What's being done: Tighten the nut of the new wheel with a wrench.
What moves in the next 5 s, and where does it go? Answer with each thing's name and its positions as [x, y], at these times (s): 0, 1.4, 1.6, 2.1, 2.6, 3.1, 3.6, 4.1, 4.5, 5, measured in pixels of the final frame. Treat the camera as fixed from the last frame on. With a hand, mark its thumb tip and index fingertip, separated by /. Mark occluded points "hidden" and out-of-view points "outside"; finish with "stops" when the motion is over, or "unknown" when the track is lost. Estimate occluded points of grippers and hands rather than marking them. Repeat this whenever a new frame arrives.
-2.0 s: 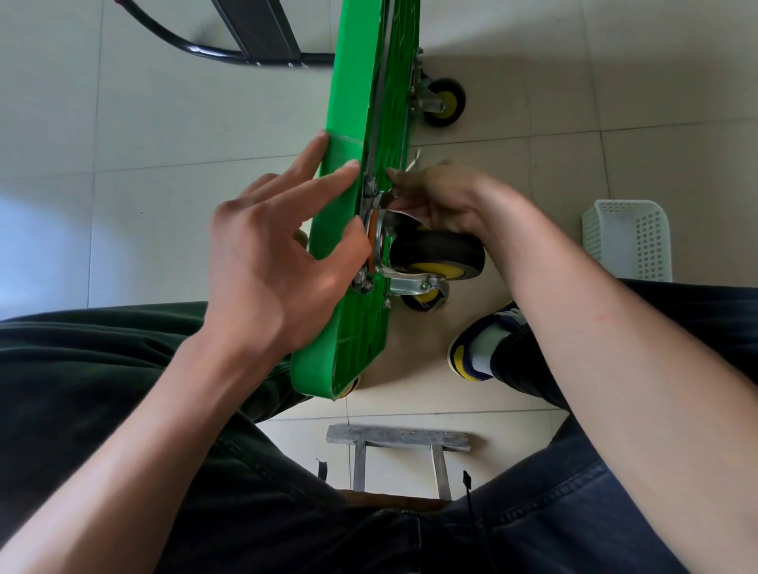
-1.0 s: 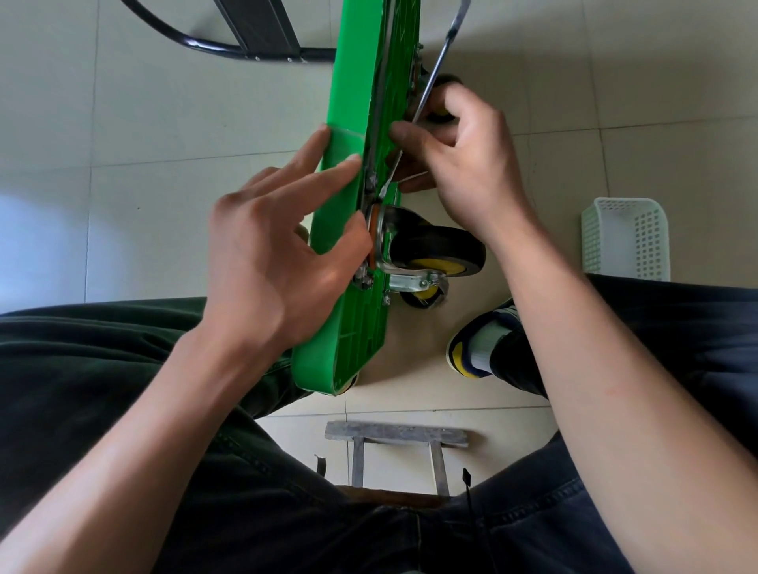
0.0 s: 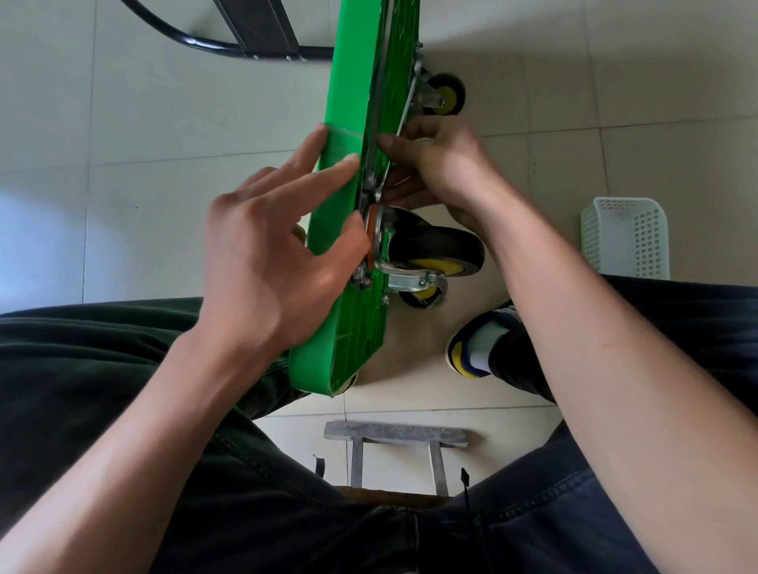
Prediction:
silver open-end wrench: [403, 121] [407, 116] [408, 118] [413, 164] [439, 134] [415, 100] [405, 113] [409, 150] [420, 153] [420, 100]
right hand: [378, 142]/[392, 148] [387, 138]/[401, 141] [387, 142]/[401, 143] [387, 171]/[391, 188] [420, 134]/[424, 142] [389, 127]/[405, 112] [383, 139]/[398, 138] [383, 162]/[388, 178] [397, 155]/[393, 176] [395, 128]/[406, 125]

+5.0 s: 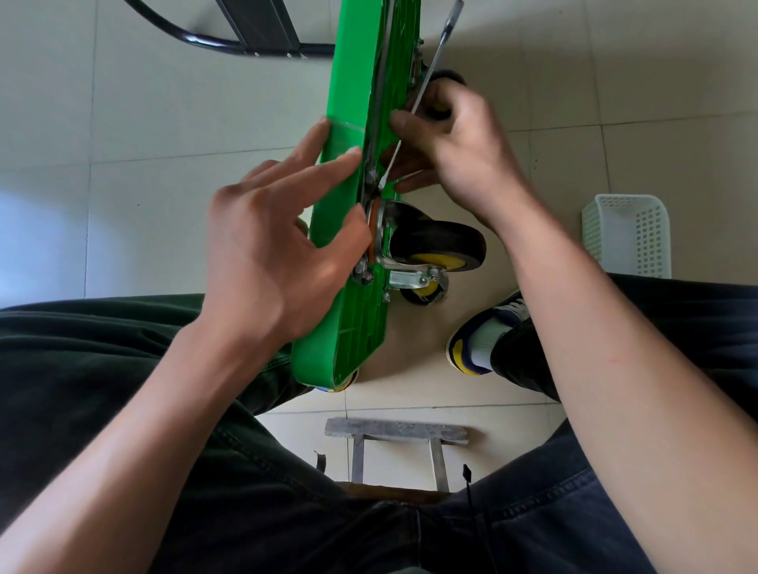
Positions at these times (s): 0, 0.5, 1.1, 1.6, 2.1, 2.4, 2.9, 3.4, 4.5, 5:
green flatbed cart: [361, 170] [361, 172] [358, 171] [360, 165] [366, 147] [366, 147] [376, 274] stops
silver open-end wrench: [420, 95] [404, 103] [405, 117] [407, 117] [481, 121] [524, 218] [549, 324] [541, 331] [532, 325] [542, 327]
left hand: [354, 205]/[353, 146] [354, 205]/[352, 144] [355, 205]/[353, 147] [354, 203]/[353, 147] [361, 266]/[365, 218] [368, 354]/[379, 323] [504, 357]/[520, 340] [529, 329]/[540, 324] [538, 320]/[541, 320] [515, 319]/[517, 317]
right hand: [395, 122]/[406, 120] [380, 126]/[392, 131] [386, 133]/[394, 144] [389, 126]/[389, 144] [468, 94]/[455, 122] [510, 197]/[496, 206] [544, 338]/[532, 334] [548, 345]/[540, 327] [547, 349]/[539, 333] [557, 347]/[549, 334]

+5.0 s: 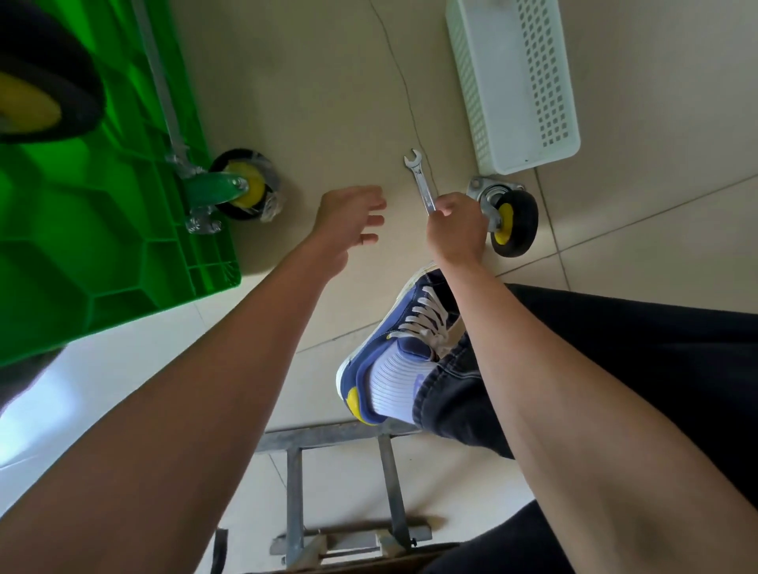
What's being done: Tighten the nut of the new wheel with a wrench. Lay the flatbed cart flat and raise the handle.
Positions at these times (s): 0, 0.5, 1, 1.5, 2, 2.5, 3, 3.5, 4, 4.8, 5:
green flatbed cart: [101, 189] [101, 189] outside outside outside outside outside outside outside outside outside
silver open-end wrench: [426, 198] [416, 223] [399, 265] stops
left hand: [379, 197]/[384, 194] [262, 240]/[266, 230] [115, 334]/[156, 300] outside/[76, 257] [81, 296]/[107, 263] [178, 253]/[211, 223] [249, 257]/[259, 240] [270, 257]/[257, 249] [278, 251]/[206, 280] [244, 249]/[220, 259] [252, 233]/[224, 268]
right hand: [447, 217]/[436, 204] [365, 226]/[362, 197] outside unknown

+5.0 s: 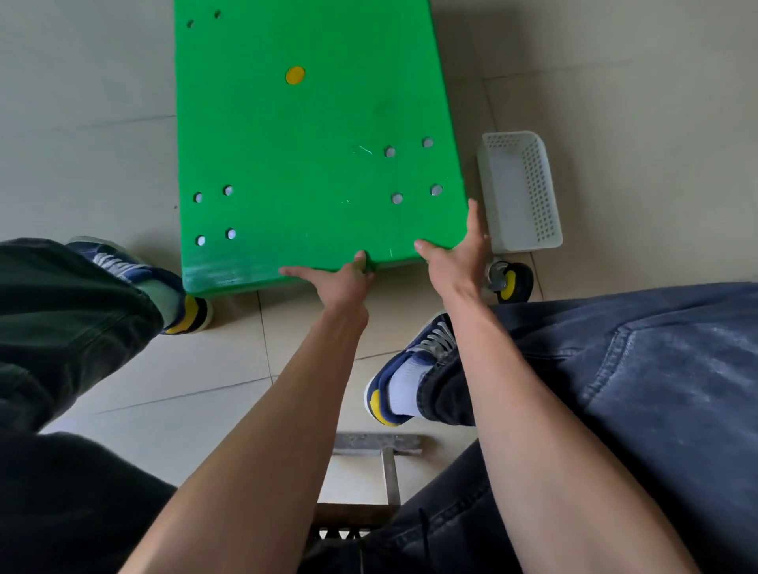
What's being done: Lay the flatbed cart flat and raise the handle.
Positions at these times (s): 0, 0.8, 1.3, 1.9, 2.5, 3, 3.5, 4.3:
green flatbed cart: [310, 118] [312, 174] [316, 176] [322, 143] stops
left hand: [347, 250]/[311, 276] [374, 267]/[299, 278] [362, 285]/[303, 276] [357, 299]/[351, 253] [341, 236]/[334, 208] [328, 145]/[323, 124] outside unknown
right hand: [417, 247]/[471, 203] [427, 253]/[470, 223] [414, 259]/[432, 233] [396, 273]/[408, 240] [394, 242]/[402, 216] [367, 154]/[373, 141] outside unknown

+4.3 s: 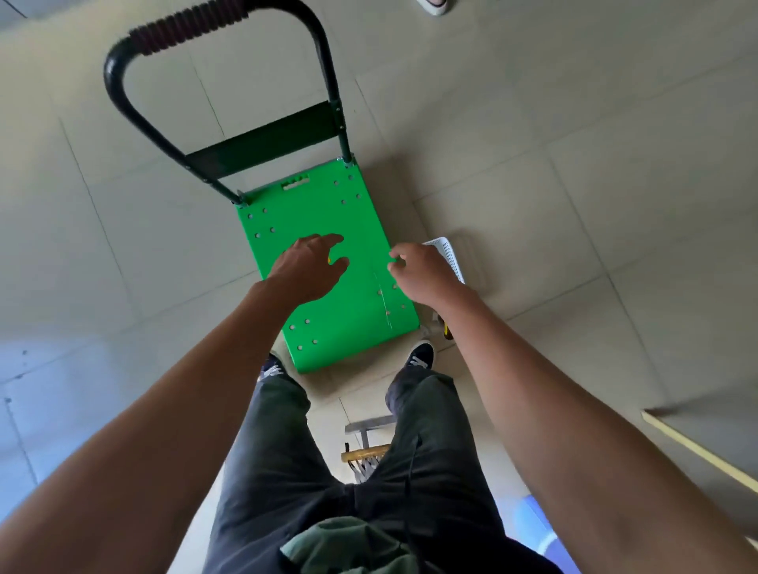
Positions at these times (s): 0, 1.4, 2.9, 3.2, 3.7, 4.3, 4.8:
green flatbed cart: [332, 263] [332, 263] [332, 263] [185, 105] [208, 123] [220, 178] [222, 178]
left hand: [347, 257]/[339, 235] [163, 218]/[198, 198] outside [186, 15]/outside [209, 53]/[247, 42] [217, 108]/[266, 106] [217, 88]/[258, 80]
right hand: [392, 264]/[393, 254] [187, 274]/[218, 266] [109, 22]/[154, 37] [119, 16]/[179, 24] [146, 60]/[183, 73] [167, 113]/[211, 132] [170, 105]/[207, 116]

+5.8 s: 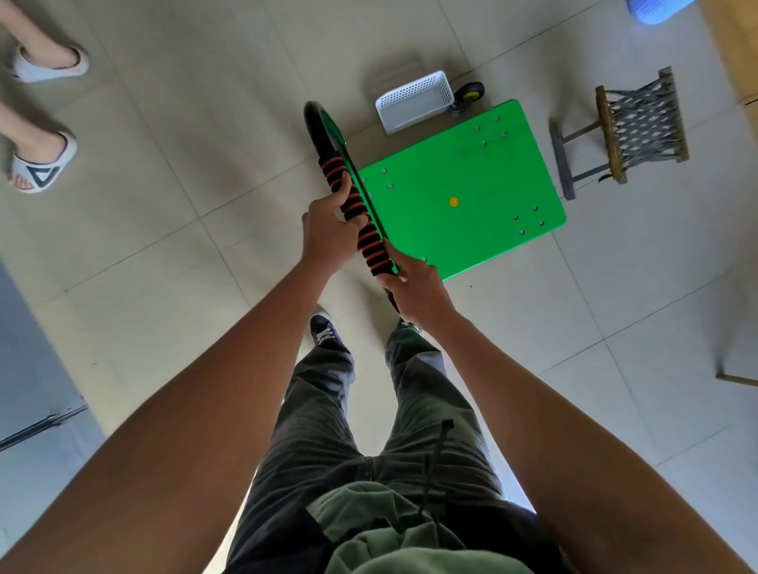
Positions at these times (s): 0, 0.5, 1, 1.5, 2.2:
green flatbed cart: [454, 202] [474, 199] [418, 221] [392, 231] [421, 228]
left hand: [362, 220]/[349, 176] [379, 209]/[364, 165] [300, 245]/[281, 203] [296, 248]/[279, 205] [315, 221]/[308, 189]
right hand: [380, 270]/[385, 239] [402, 264]/[404, 235] [319, 301]/[324, 265] [308, 304]/[315, 271] [358, 281]/[366, 255]

